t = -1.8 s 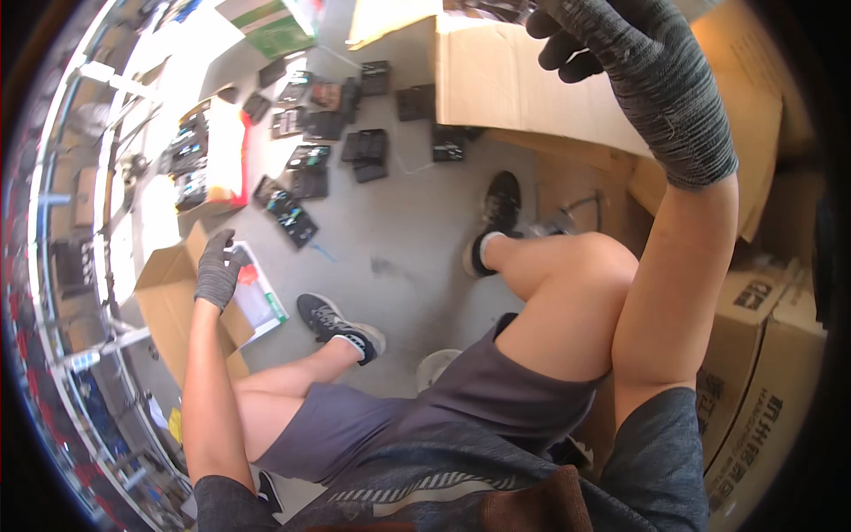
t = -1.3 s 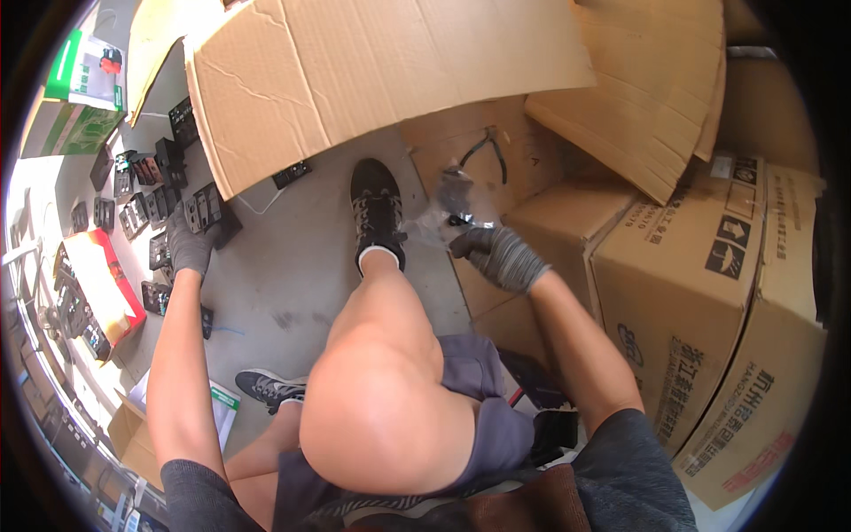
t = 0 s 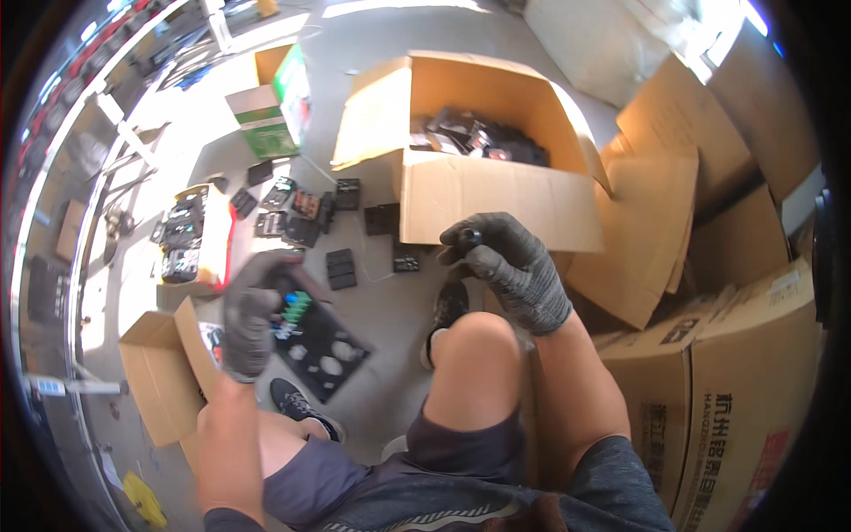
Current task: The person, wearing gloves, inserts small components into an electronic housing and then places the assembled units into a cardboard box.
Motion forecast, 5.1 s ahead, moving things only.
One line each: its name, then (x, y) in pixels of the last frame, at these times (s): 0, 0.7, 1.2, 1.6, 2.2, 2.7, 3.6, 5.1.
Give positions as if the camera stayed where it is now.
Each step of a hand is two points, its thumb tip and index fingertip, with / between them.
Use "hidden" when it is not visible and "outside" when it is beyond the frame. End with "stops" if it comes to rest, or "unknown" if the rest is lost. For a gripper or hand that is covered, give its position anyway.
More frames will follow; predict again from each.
black plastic housing with circuit board: (311, 338) (295, 382) (291, 366) (291, 365) (291, 367) (297, 369) (294, 369) (283, 357)
small black cable gland: (467, 241) (273, 288) (269, 293) (273, 291) (280, 293) (274, 293) (273, 292) (286, 290)
left hand: (270, 285)/(294, 255) (269, 297)/(268, 272) (269, 296)/(260, 278) (277, 296)/(268, 276) (280, 300)/(272, 287) (275, 295)/(269, 283) (275, 299)/(270, 288) (247, 280)/(249, 277)
right hand: (481, 242)/(472, 225) (272, 316)/(260, 270) (276, 287)/(268, 249) (287, 300)/(276, 256) (279, 287)/(276, 262) (272, 284)/(270, 275) (277, 291)/(275, 277) (285, 282)/(283, 264)

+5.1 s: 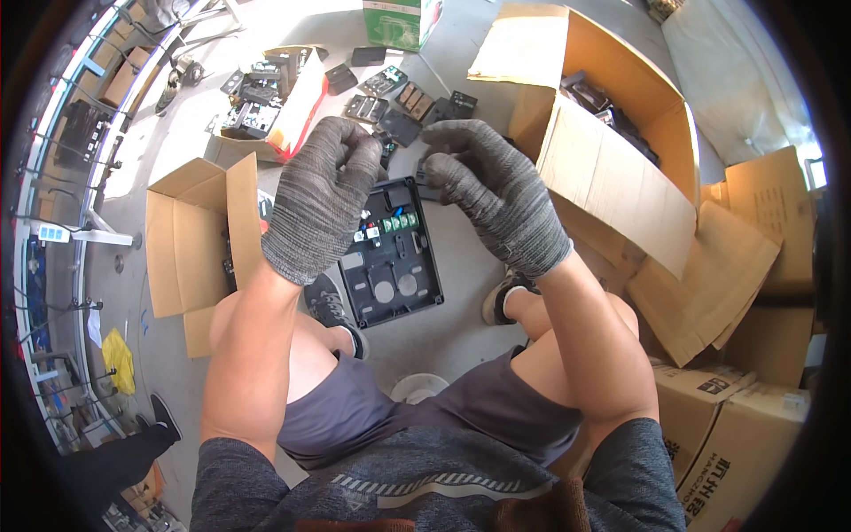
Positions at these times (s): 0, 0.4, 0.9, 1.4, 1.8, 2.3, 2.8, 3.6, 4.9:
black plastic housing with circuit board: (387, 253) (396, 270) (362, 240) (394, 236) (395, 245) (404, 256) (407, 260) (401, 272) (404, 313)
small black cable gland: (428, 170) (402, 158) (413, 213) (424, 196) (422, 206) (429, 224) (447, 233) (442, 245) (459, 290)
left hand: (374, 142)/(372, 140) (397, 161)/(393, 153) (352, 146)/(347, 149) (412, 221)/(387, 152) (407, 223)/(385, 163) (407, 241)/(394, 166) (415, 260)/(405, 178) (406, 264)/(404, 187) (426, 307)/(435, 241)
right hand: (435, 160)/(434, 139) (409, 164)/(401, 156) (429, 195)/(413, 198) (438, 180)/(422, 181) (434, 204)/(430, 192) (437, 226)/(431, 207) (448, 241)/(439, 216) (447, 261)/(433, 220) (464, 303)/(454, 278)

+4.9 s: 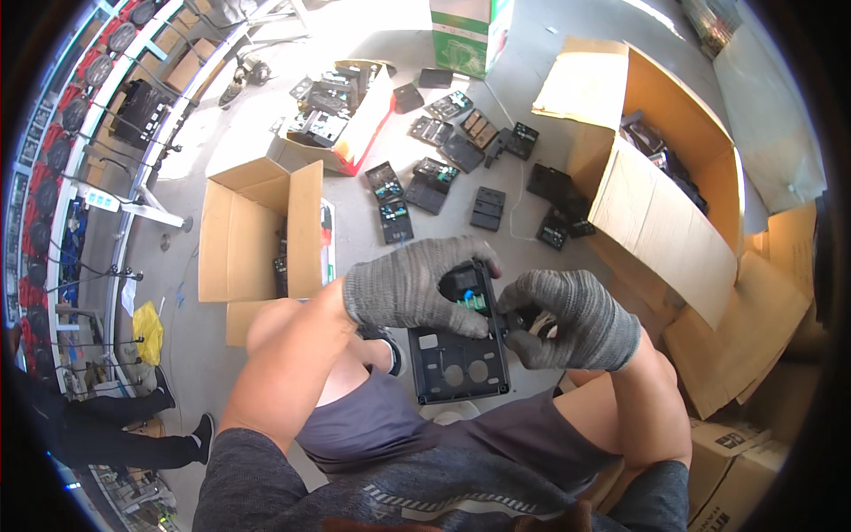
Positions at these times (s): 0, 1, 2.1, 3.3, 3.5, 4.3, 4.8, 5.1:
black plastic housing with circuit board: (456, 335) (365, 241) hidden hidden hidden hidden hidden hidden
black plastic housing with circuit board: (395, 221) (395, 221) (381, 217) (473, 136) (438, 177) (434, 296) (454, 277) (465, 283)
left hand: (478, 333)/(494, 271) (380, 226)/(365, 187) (383, 225)/(380, 207) (365, 99)/(428, 105) (327, 130)/(381, 136) (486, 255)/(484, 213) (482, 238)/(486, 201) (487, 237)/(492, 201)
right hand: (515, 333)/(509, 309) (477, 311)/(486, 263) (661, 356)/(661, 346) (602, 366)/(604, 360) (664, 348)/(664, 334) (515, 211)/(503, 228) (528, 190)/(507, 200) (521, 212)/(499, 211)

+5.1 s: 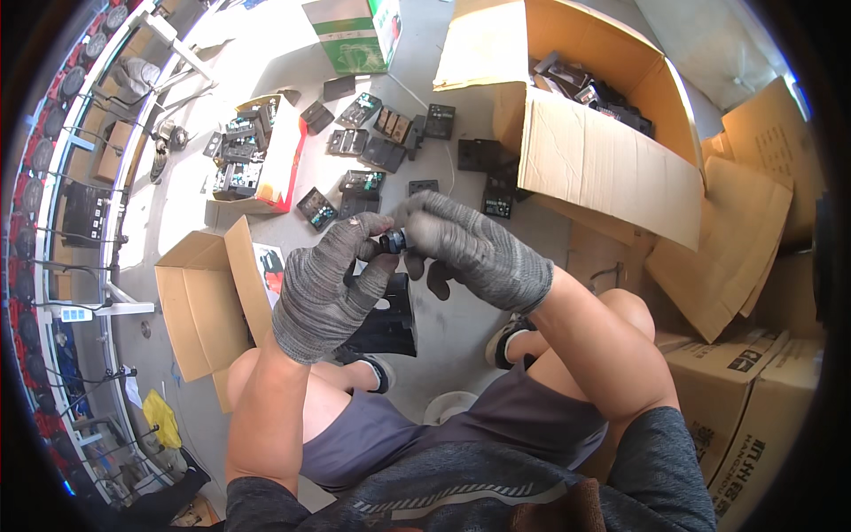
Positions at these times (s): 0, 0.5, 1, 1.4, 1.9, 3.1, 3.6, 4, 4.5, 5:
black plastic housing with circuit board: (379, 313) (386, 325) (386, 327) (385, 328) (382, 329) (363, 255) (363, 208) (392, 207) (390, 223) (370, 254)
small black cable gland: (392, 242) (401, 251) (387, 255) (393, 252) (392, 249) (420, 219) hidden hidden hidden hidden
left hand: (391, 257)/(385, 219) (390, 264)/(383, 224) (385, 265)/(378, 225) (383, 262)/(375, 223) (379, 262)/(371, 223) (340, 208)/(338, 207) (375, 262)/(392, 261) (395, 273)/(412, 284) (393, 267)/(406, 255) (397, 268)/(336, 182)
right hand: (406, 228)/(395, 226) (415, 235)/(389, 226) (397, 254)/(384, 237) (410, 236)/(391, 238) (403, 243)/(385, 257) (427, 211)/(429, 230) (436, 198)/(443, 224) (423, 214)/(443, 240) (427, 194)/(424, 224) (387, 247)/(411, 253)

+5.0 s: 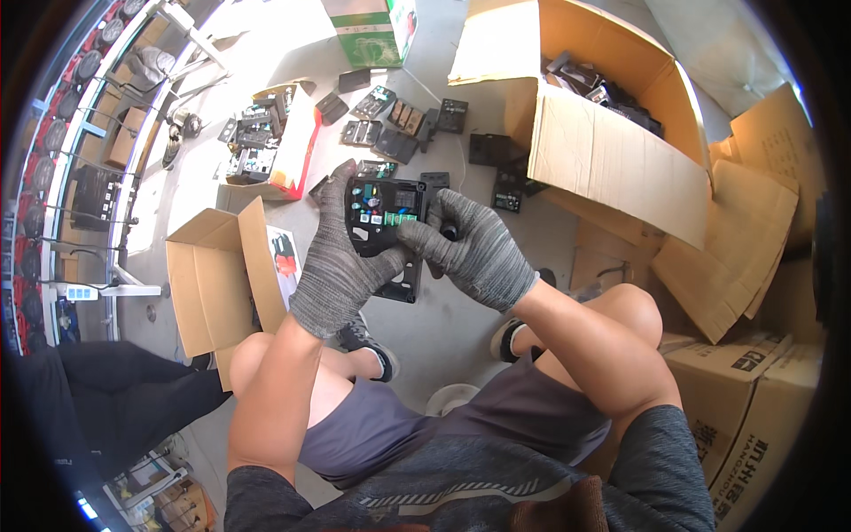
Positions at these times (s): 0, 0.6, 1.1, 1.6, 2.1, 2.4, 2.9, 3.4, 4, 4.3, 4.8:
black plastic housing with circuit board: (384, 233) (359, 222) (361, 223) (364, 223) (373, 236) (375, 240) (371, 240) (367, 239) (372, 242) (374, 243) (376, 249)
small black cable gland: hidden hidden (413, 220) (418, 220) (422, 232) (429, 241) (424, 239) (421, 240) (420, 249) stops
left hand: (410, 247)/(354, 163) (387, 223)/(321, 157) unknown
right hand: (402, 224)/(424, 233) (418, 210)/(429, 210) (409, 233)/(416, 203) (420, 235)/(419, 200) (422, 234)/(431, 230) (431, 210)/(430, 251) (421, 247)/(425, 229) (415, 250)/(419, 221) (416, 254)/(425, 230) (422, 257)/(427, 230) (420, 264)/(434, 242)

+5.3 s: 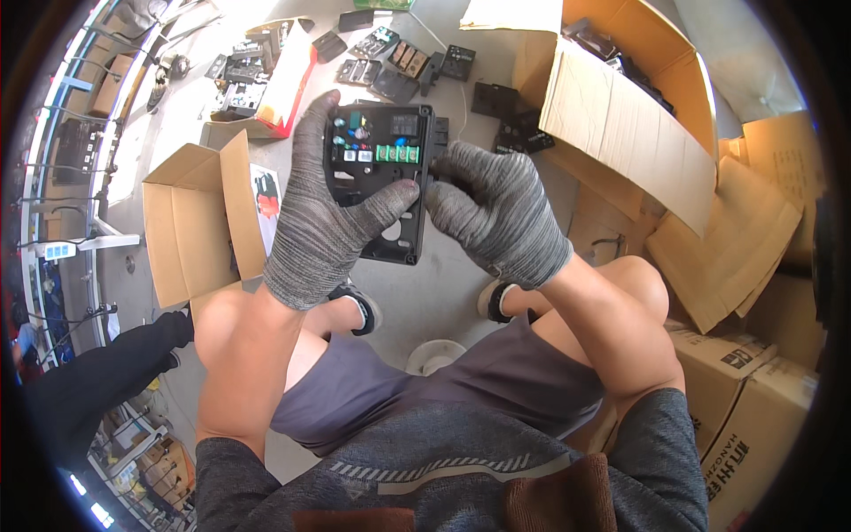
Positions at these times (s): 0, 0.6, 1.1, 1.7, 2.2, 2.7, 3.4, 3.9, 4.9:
black plastic housing with circuit board: (378, 180) (178, 184) hidden hidden hidden hidden hidden hidden hidden
black plastic housing with circuit board: (440, 137) (440, 137) (440, 137) (440, 137) (440, 137) (440, 137) (440, 137) (444, 138) (439, 226)
small black cable gland: hidden (477, 191) (500, 167) (458, 197) (420, 203) (414, 193) (459, 216) (521, 207) (476, 159)
left hand: (415, 185)/(340, 93) (177, 173)/(148, 142) (270, 168)/(271, 142) (456, 214)/(456, 179) (429, 214)/(426, 178) (407, 208)/(406, 174) (430, 224)/(416, 174) (448, 165)/(418, 126) (410, 148)/(401, 169)
right hand: (418, 190)/(432, 187) (472, 190)/(454, 185) (529, 141)/(500, 151) (496, 167)/(470, 164) (452, 197)/(413, 163) (446, 171)/(396, 175) (478, 182)/(461, 210) (496, 192)/(483, 199) (498, 141)/(472, 156)

